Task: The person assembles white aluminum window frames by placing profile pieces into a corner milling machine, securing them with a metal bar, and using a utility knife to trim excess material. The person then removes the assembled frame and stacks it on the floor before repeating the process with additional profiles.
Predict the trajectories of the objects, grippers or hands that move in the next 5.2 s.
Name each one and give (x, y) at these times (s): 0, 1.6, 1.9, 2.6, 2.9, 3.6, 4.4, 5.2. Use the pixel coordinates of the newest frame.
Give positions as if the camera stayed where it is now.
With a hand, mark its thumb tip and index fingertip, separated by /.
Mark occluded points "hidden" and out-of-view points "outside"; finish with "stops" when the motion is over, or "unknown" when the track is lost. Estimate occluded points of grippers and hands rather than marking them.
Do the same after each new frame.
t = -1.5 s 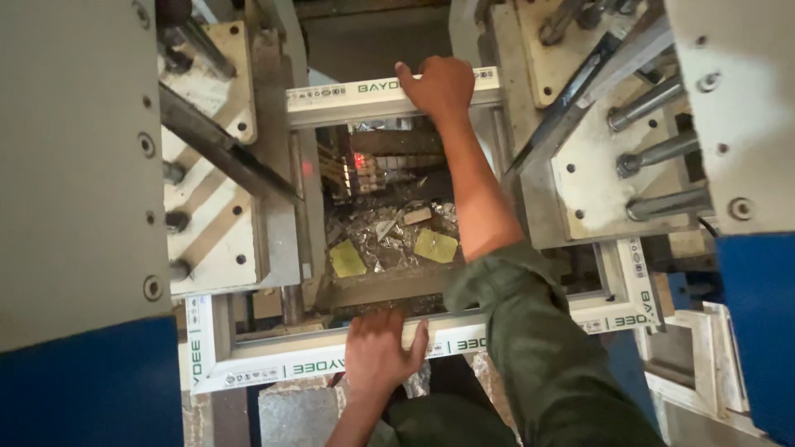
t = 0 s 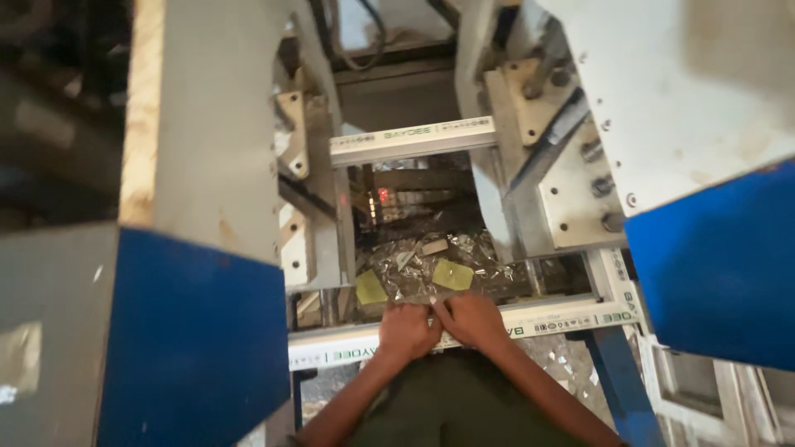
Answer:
white window frame: (460, 330) (437, 314) (420, 342) (402, 337) stops
yellow-handled chisel: hidden hidden hidden hidden hidden outside (294, 308) (327, 285)
left hand: (440, 317)/(430, 316) (264, 379)/(248, 371) (249, 380)/(243, 375) (245, 384)/(244, 381) (239, 386)/(238, 382) outside (339, 311)/(324, 308) (366, 286)/(327, 269)
right hand: (437, 304)/(453, 317) (433, 304)/(450, 294) (439, 301)/(438, 290) unknown

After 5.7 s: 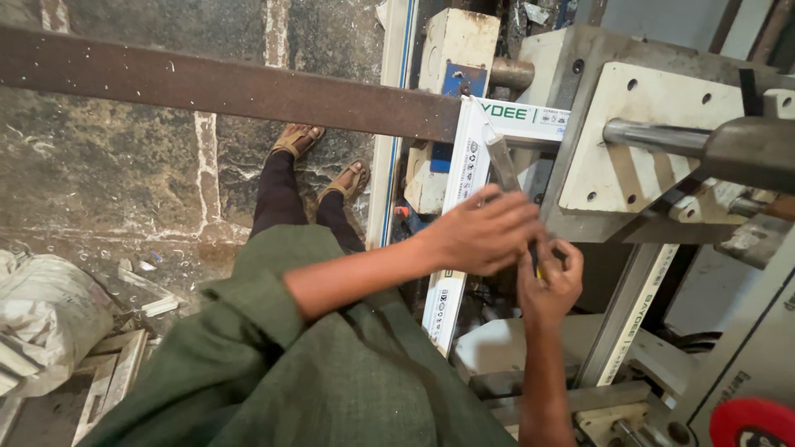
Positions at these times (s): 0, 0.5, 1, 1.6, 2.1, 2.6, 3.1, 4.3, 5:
yellow-handled chisel: (519, 209) (503, 209) (506, 209) (530, 208) (539, 207) (539, 207) (529, 210) (507, 209) (506, 206)
left hand: (515, 249)/(538, 220) (485, 217)/(492, 194) (488, 223)/(492, 212) (528, 232)/(553, 221) (534, 216)/(559, 204) (527, 212)/(543, 200) (477, 216)/(453, 150) stops
right hand: (525, 252)/(541, 235) (501, 248)/(525, 232) (502, 244)/(524, 228) (539, 253)/(565, 238) (556, 246)/(577, 225) (552, 241)/(575, 231) (538, 247)/(562, 237) (504, 248)/(525, 238) (503, 245)/(524, 237)

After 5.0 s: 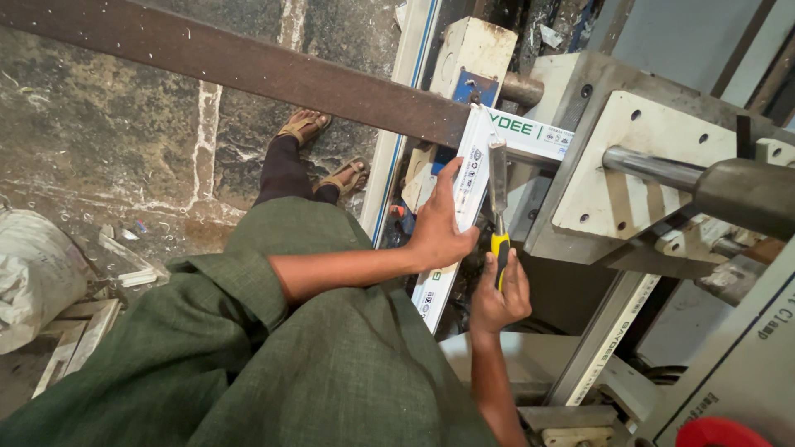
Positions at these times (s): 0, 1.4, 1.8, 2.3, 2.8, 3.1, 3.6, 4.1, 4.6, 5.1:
yellow-handled chisel: (499, 217) (510, 217) (516, 218) (510, 213) (506, 212) (505, 205) (505, 208) (500, 207) (423, 132) (494, 230)
left hand: (471, 227)/(456, 158) (469, 230)/(457, 159) (469, 227)/(457, 158) (471, 227)/(459, 159) (469, 226)/(457, 159) (471, 226)/(458, 157) (473, 230)/(461, 159) (477, 235)/(458, 159) (437, 211)/(434, 166) (485, 263)/(492, 235)
right hand: (492, 256)/(513, 250) (510, 261)/(529, 253) (518, 257)/(539, 252) (510, 253)/(531, 249) (505, 249)/(523, 246) (502, 244)/(519, 242) (503, 250)/(524, 246) (495, 245)/(515, 242) (442, 191)/(464, 177) (496, 277)/(514, 270)

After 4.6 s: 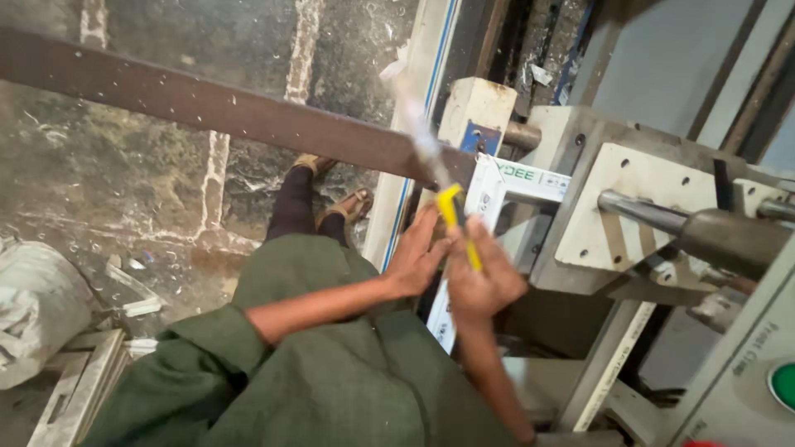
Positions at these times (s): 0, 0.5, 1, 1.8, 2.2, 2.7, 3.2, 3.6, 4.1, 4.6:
yellow-handled chisel: (442, 180) (504, 263) (524, 255) (519, 247) (515, 241) (499, 206) (442, 214) (429, 193) (402, 176) (366, 151)
left hand: (451, 246)/(447, 205) (498, 295)/(502, 268) (521, 294)/(546, 281) (522, 284)/(546, 272) (517, 282)/(540, 267) (516, 263)/(542, 246) (460, 253)/(472, 246) (452, 211)/(470, 191) (501, 163)/(493, 154) (491, 150)/(497, 138)
right hand: (460, 231)/(479, 219) (507, 306)/(524, 300) (533, 304)/(546, 301) (528, 289)/(541, 288) (524, 284)/(534, 283) (503, 255)/(522, 244) (450, 266)/(465, 258) (425, 248)/(435, 231) (403, 239)/(409, 205) (374, 219)/(376, 187)

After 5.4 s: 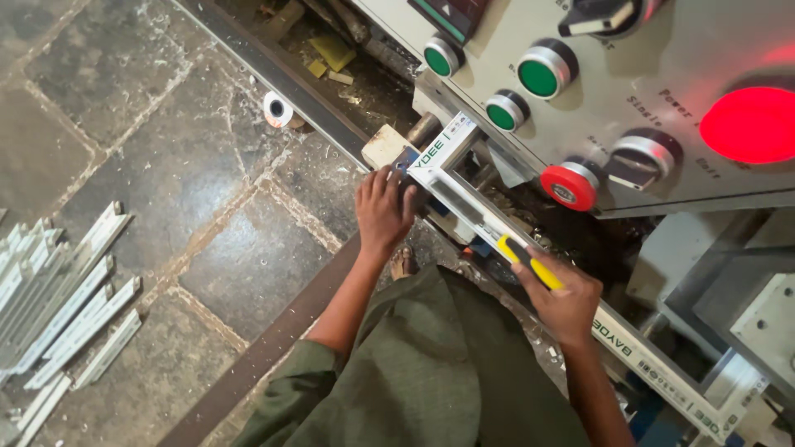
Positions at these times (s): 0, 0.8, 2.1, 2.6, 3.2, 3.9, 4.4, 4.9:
yellow-handled chisel: (497, 236) (474, 216) (486, 225) (488, 218) (491, 207) (507, 217) (498, 203) (505, 187)
left hand: (413, 188)/(398, 169) (410, 185)/(404, 179) (410, 185)/(404, 180) (412, 186)/(404, 179) (461, 216)/(421, 175) (539, 267)/(525, 224) (523, 221)/(516, 198) (557, 212)/(542, 181)
right hand: (520, 267)/(534, 250) (494, 244)/(497, 221) (499, 255)/(502, 224) (505, 248)/(503, 219) (506, 232)/(503, 207) (531, 238)/(545, 225) (521, 216)/(536, 204) (567, 196)/(583, 191)

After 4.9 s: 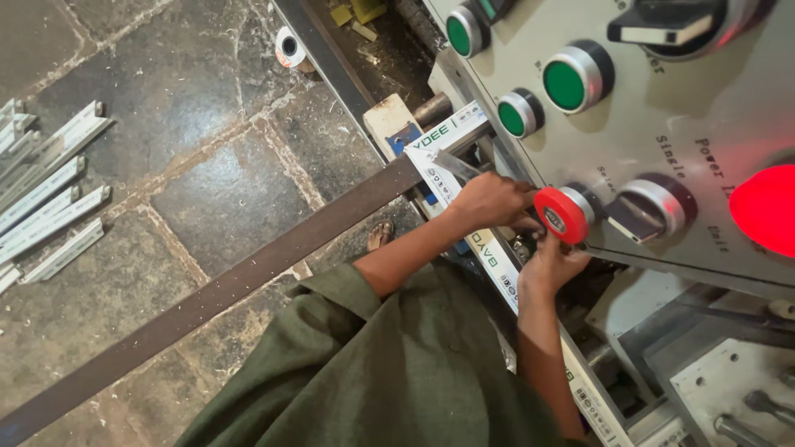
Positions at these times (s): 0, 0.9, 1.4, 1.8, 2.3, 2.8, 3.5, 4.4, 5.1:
yellow-handled chisel: (497, 190) (502, 184) (504, 184) (504, 181) (506, 183) (497, 177) (500, 215) (525, 262) (501, 282)
left hand: (540, 229)/(534, 193) (528, 212)/(517, 197) (520, 206)/(529, 185) (513, 202)/(524, 185) (517, 202)/(529, 187) (507, 195)/(513, 177) (500, 228)/(513, 218) (412, 147)/(412, 141) (472, 322)/(486, 307)
right hand: (555, 215)/(571, 214) (550, 214)/(557, 209) (557, 216)/(564, 210) (554, 213)/(561, 208) (556, 218)/(576, 216) (552, 206)/(565, 207) (569, 233)/(589, 227) (586, 312)/(571, 296) (519, 364)/(529, 340)

